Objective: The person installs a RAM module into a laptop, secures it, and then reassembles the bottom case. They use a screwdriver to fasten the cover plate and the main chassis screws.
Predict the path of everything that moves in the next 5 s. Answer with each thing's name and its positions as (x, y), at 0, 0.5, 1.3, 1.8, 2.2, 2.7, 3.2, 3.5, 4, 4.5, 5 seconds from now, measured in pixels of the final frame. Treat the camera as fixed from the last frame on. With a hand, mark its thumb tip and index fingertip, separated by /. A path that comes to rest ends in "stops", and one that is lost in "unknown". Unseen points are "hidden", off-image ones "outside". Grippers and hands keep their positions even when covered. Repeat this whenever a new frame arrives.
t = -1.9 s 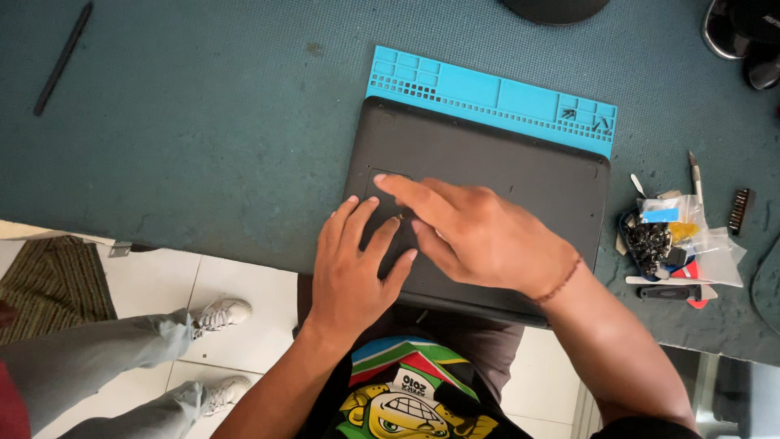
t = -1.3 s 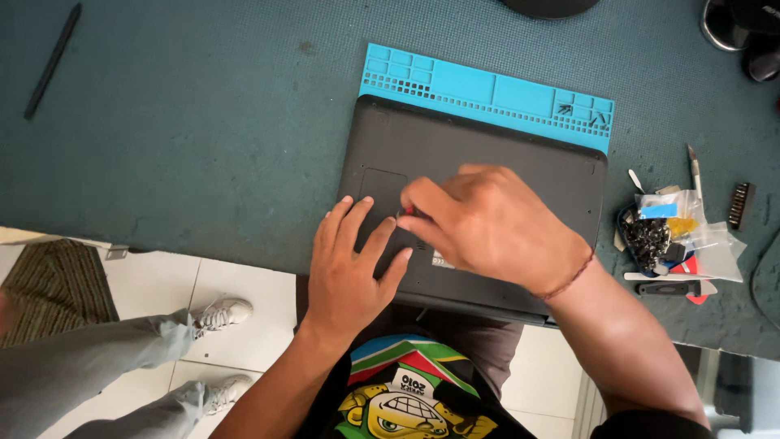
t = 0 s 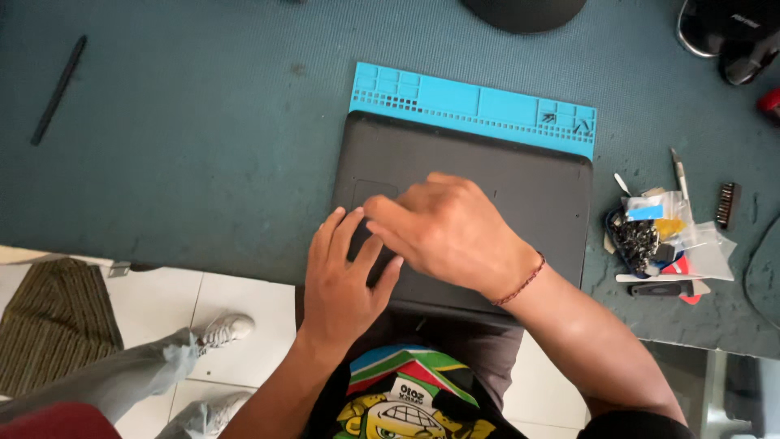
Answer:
black and red screwdriver with brass-colored collar: hidden hidden (395, 223) (403, 223) (424, 229) (405, 221) hidden hidden hidden hidden (512, 233)
left hand: (398, 255)/(380, 236) (398, 258)/(381, 233) (397, 253)/(381, 231) (386, 246)/(383, 230) (386, 239)/(379, 227) (387, 231)/(384, 225) (379, 227)/(376, 221) (376, 225)/(375, 220) (381, 225)/(373, 222) (383, 225)/(377, 222) (391, 222)/(379, 211)
right hand: (376, 215)/(393, 218) (383, 226)/(398, 216) (385, 232)/(392, 205) (390, 230)/(402, 203) (390, 222)/(430, 214) (393, 228)/(409, 209) (395, 227)/(382, 202) (371, 213)/(411, 217) (375, 225)/(390, 222) (387, 225)/(401, 217) (523, 227)/(529, 223)

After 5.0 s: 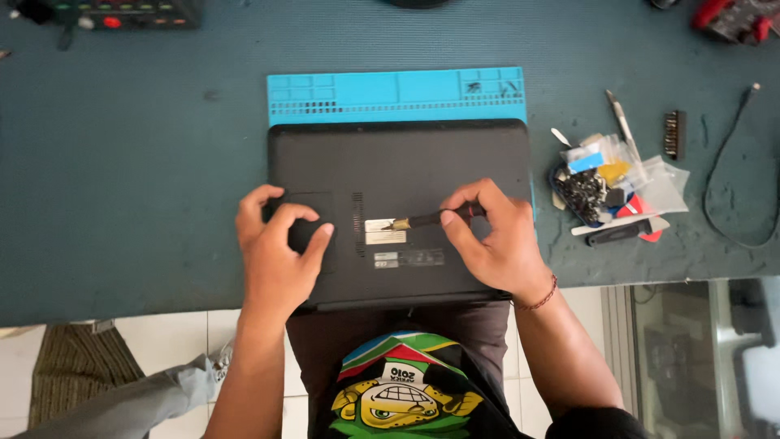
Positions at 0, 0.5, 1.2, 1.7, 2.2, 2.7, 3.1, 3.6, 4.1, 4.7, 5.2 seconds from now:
black and red screwdriver with brass-colored collar: (436, 218) (524, 146) (531, 106) (503, 107) (516, 110) (502, 222) (494, 248) (487, 262) (489, 262) (486, 270) (486, 270)
left hand: (326, 230)/(310, 222) (398, 225)/(391, 211) (470, 196)/(464, 172) (462, 209)/(455, 185) (459, 225)/(453, 202) (470, 224)/(461, 186) (461, 251)/(467, 233) (459, 267)/(464, 252) (453, 258)/(455, 246) (466, 270)/(468, 272) (474, 275)/(480, 274)
right hand: (446, 211)/(450, 205) (524, 154)/(543, 153) (532, 114)/(531, 98) (504, 114)/(500, 101) (520, 120)/(517, 111) (506, 231)/(503, 217) (494, 252)/(492, 241) (493, 264)/(487, 256) (495, 265)/(486, 253) (496, 276)/(489, 272) (486, 275)/(479, 272)

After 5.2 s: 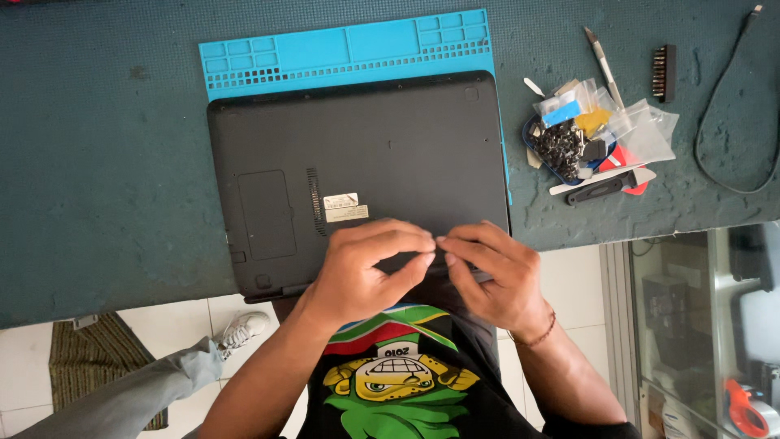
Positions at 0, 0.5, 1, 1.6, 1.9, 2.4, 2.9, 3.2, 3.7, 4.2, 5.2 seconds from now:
black and red screwdriver with brass-colored collar: (444, 245) (463, 239) (467, 238) (463, 242) (464, 248) (464, 245) (464, 243) (463, 245) (456, 244) (312, 262) hidden
left hand: (428, 252)/(433, 251) (391, 224)/(391, 224) (398, 234)/(407, 234) (400, 248)/(408, 250) (400, 257)/(411, 257) (408, 247)/(415, 249) (416, 250)/(419, 246) (428, 259)/(427, 242) (386, 256)/(396, 248) (304, 285)/(312, 254) (304, 283)/(319, 280)
right hand: (447, 250)/(439, 246) (474, 240)/(466, 231) (477, 236)/(470, 231) (471, 240)/(461, 237) (476, 240)/(467, 254) (475, 237)/(469, 248) (470, 237)/(467, 243) (468, 237)/(464, 244) (458, 250)/(467, 231) (303, 269)/(296, 233) (291, 297)/(271, 288)

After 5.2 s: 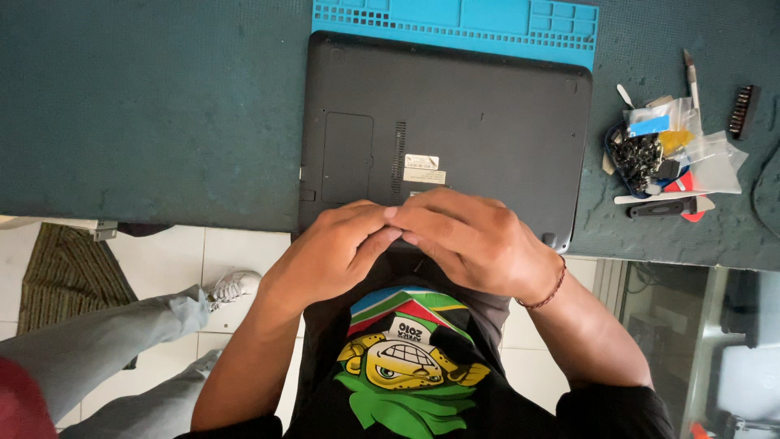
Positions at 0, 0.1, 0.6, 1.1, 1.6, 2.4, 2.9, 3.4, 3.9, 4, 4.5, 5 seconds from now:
left hand: (391, 229)/(402, 230) (389, 229)/(400, 232) (390, 231)/(394, 238) (387, 231)/(383, 248) (395, 238)/(404, 212) (404, 242)/(402, 200) (393, 236)/(402, 195) (397, 235)/(401, 195) (391, 240)/(401, 195) (398, 231)/(401, 195) (394, 234)/(403, 196) (402, 235)/(400, 196)
right hand: (405, 232)/(391, 218) (409, 230)/(392, 221) (403, 235)/(386, 229) (400, 236)/(387, 233) (375, 233)/(392, 215) (385, 245)/(432, 243) (386, 226)/(417, 229) (376, 238)/(416, 229) (373, 249)/(413, 235) (373, 244)/(420, 230) (380, 224)/(421, 235) (396, 232)/(391, 230)

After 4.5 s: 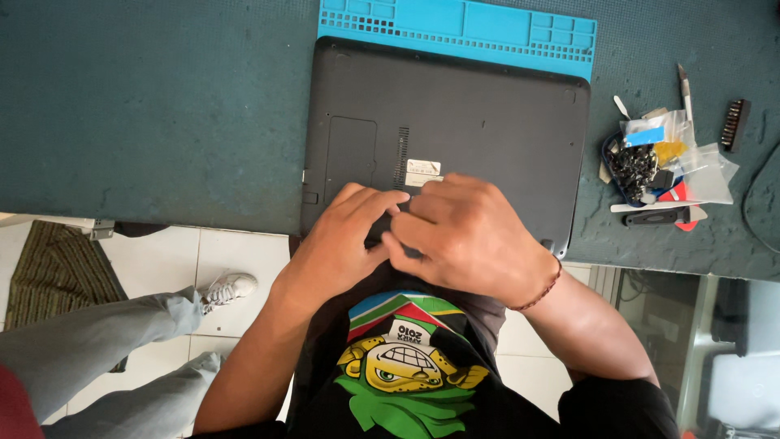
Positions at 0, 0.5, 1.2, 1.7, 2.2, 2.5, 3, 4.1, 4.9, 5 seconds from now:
right hand: (383, 226)/(424, 237) (400, 235)/(395, 232) (391, 233)/(423, 233) (389, 222)/(418, 223) (382, 241)/(416, 217) (387, 236)/(415, 215) (382, 237)/(398, 208) (390, 241)/(420, 229) (396, 241)/(425, 239) (394, 237)/(420, 218)

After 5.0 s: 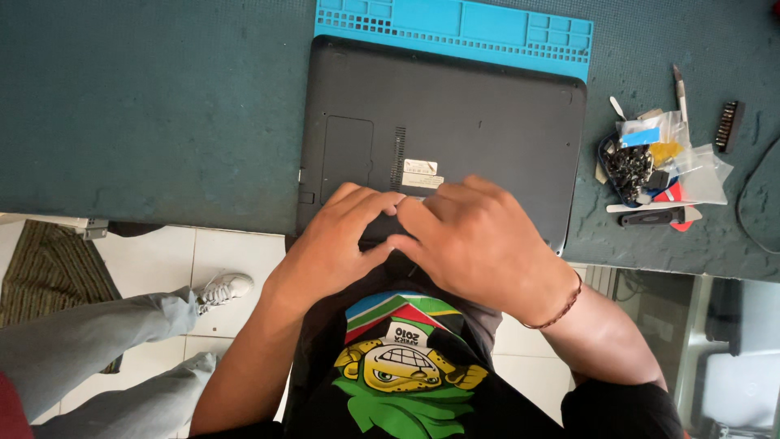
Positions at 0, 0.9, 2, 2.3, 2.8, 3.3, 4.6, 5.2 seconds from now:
black and red screwdriver with brass-colored collar: hidden (404, 240) (481, 219) (489, 224) (493, 220) (496, 218) (507, 217) (501, 217)
bunch of small black screws: hidden hidden (439, 227) (449, 226) (449, 224) (452, 218) (471, 221) (463, 221)
left hand: (399, 238)/(402, 203) (394, 245)/(407, 205) (432, 241)/(440, 221) (443, 236)/(447, 221) (450, 229)/(448, 235) (450, 225)/(456, 230) (441, 224)/(431, 220) (438, 225)/(424, 220)
right hand: (390, 237)/(416, 218) (399, 247)/(393, 215) (480, 204)/(493, 225) (500, 208)/(500, 228) (506, 202)/(501, 229) (509, 200)/(502, 231) (533, 203)/(522, 221) (533, 200)/(514, 223)

